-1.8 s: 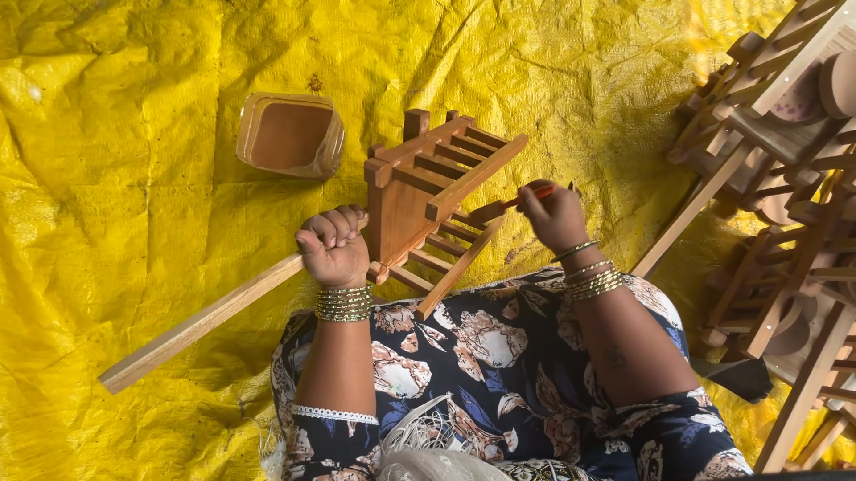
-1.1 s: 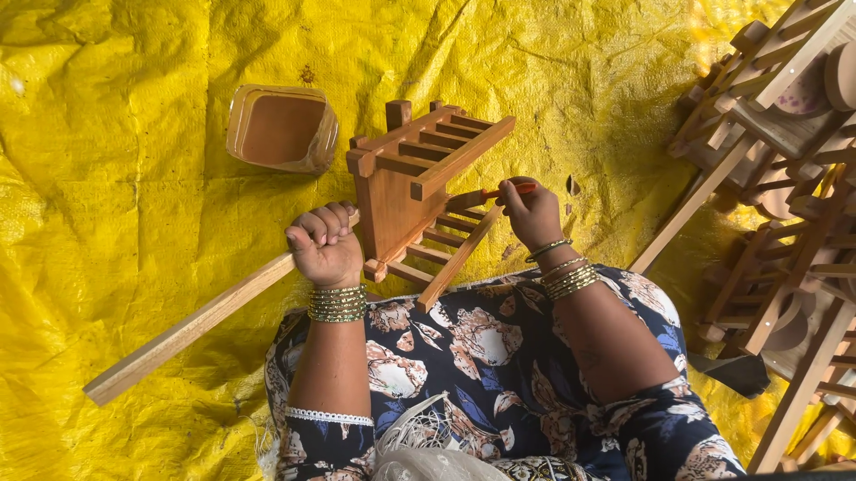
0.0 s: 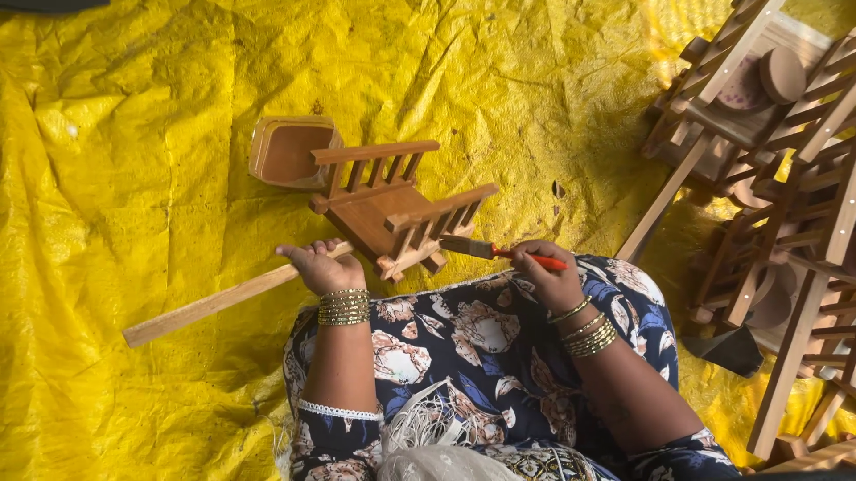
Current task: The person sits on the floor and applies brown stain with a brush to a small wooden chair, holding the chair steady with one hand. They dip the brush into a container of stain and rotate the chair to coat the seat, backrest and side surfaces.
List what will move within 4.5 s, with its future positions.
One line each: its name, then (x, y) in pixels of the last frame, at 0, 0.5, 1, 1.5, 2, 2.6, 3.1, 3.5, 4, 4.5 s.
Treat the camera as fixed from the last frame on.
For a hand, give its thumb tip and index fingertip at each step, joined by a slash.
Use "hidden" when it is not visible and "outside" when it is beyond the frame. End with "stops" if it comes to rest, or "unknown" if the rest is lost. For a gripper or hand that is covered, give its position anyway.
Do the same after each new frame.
small wooden cart with long handle: (381, 216) (385, 221) (390, 221) (392, 215) (394, 215) (395, 211) (382, 209) (393, 201) (392, 216) (394, 215)
paintbrush with orange handle: (500, 251) (485, 259) (476, 277) (478, 272) (488, 269) (472, 291) (514, 231) (450, 248) (475, 220) (448, 247)
left hand: (276, 253)/(310, 252) (284, 245)/(313, 250) (316, 233)/(324, 244) (271, 287)/(307, 252) (269, 293)/(314, 254) (290, 276)/(326, 249) (228, 277)/(284, 260) (229, 277)/(286, 261) (232, 266)/(288, 255) (230, 264)/(285, 256)
right hand: (518, 256)/(513, 254) (499, 268)/(491, 258) (484, 284)/(476, 274) (488, 288)/(481, 273) (498, 286)/(489, 274) (485, 312)/(476, 296) (521, 244)/(516, 232) (474, 267)/(465, 253) (494, 247)/(484, 235) (461, 278)/(455, 258)

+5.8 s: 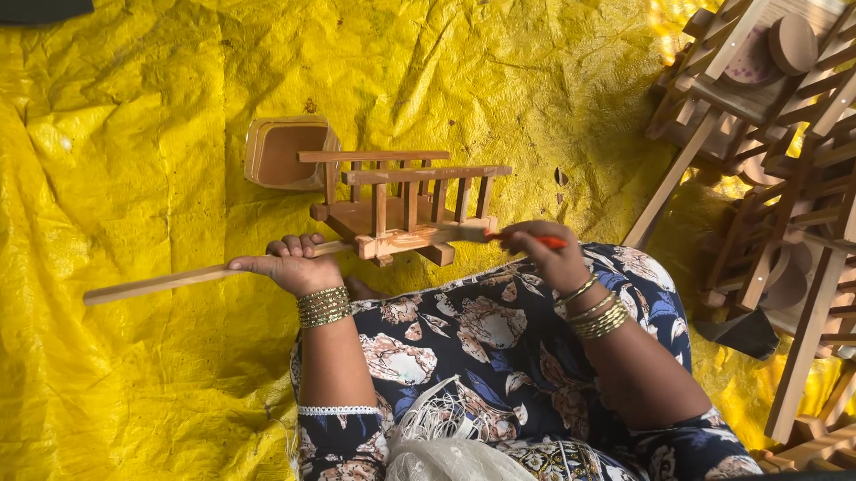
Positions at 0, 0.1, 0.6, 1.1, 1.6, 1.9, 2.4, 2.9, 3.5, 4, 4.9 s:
paintbrush with orange handle: (498, 237) (520, 226) (473, 241) (490, 218) (490, 194) (504, 243) (502, 224) (502, 213) (523, 219) (537, 222) (531, 240)
right hand: (519, 236)/(508, 237) (542, 223)/(530, 221) (467, 243)/(462, 232) (504, 214)/(494, 214) (502, 219)/(498, 203) (513, 266)/(505, 249) (508, 246)/(500, 233) (514, 229)/(504, 214) (528, 249)/(526, 234) (557, 219)/(547, 218) (560, 238)/(544, 235)

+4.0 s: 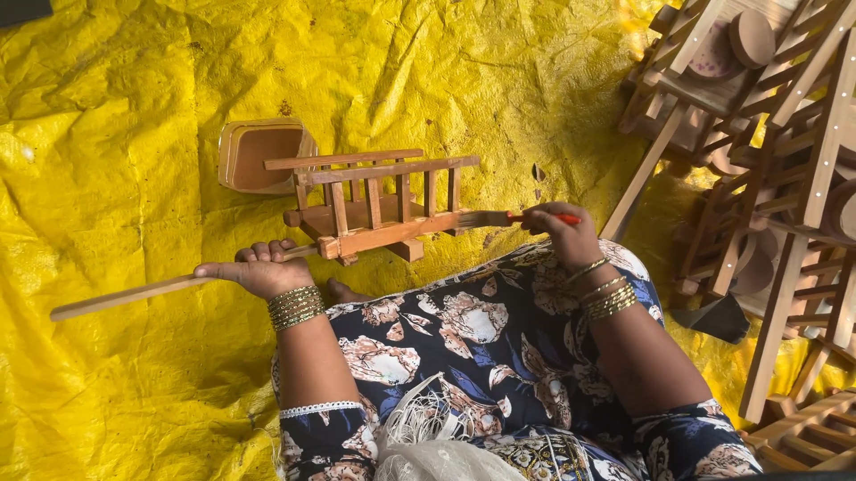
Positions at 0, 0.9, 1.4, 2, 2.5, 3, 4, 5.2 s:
small wooden cart with long handle: (366, 212) (374, 202) (387, 186) (386, 177) (386, 180) (388, 184) (387, 186) (387, 200)
paintbrush with orange handle: (518, 218) (512, 237) (496, 235) (429, 258) (461, 255) (457, 264) (440, 238) (443, 262)
left hand: (194, 281)/(250, 266) (208, 271)/(260, 255) (232, 265)/(286, 253) (249, 259)/(300, 249) (246, 263)/(295, 252) stops
right hand: (537, 215)/(528, 214) (540, 233)/(525, 231) (518, 252)/(511, 242) (441, 292)/(435, 269) (471, 284)/(467, 264) (482, 288)/(473, 275) (463, 239)/(451, 240) (454, 266)/(446, 262)

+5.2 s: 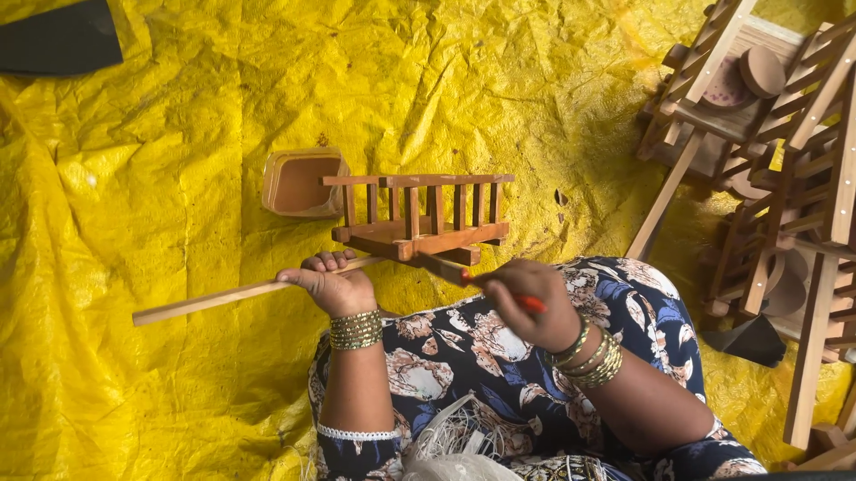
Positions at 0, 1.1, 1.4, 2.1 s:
paintbrush with orange handle: (473, 279) (477, 207) (497, 201) (479, 210)
right hand: (485, 283)/(476, 280) (498, 205)/(484, 206) (530, 187)/(512, 194) (500, 213)/(489, 213)

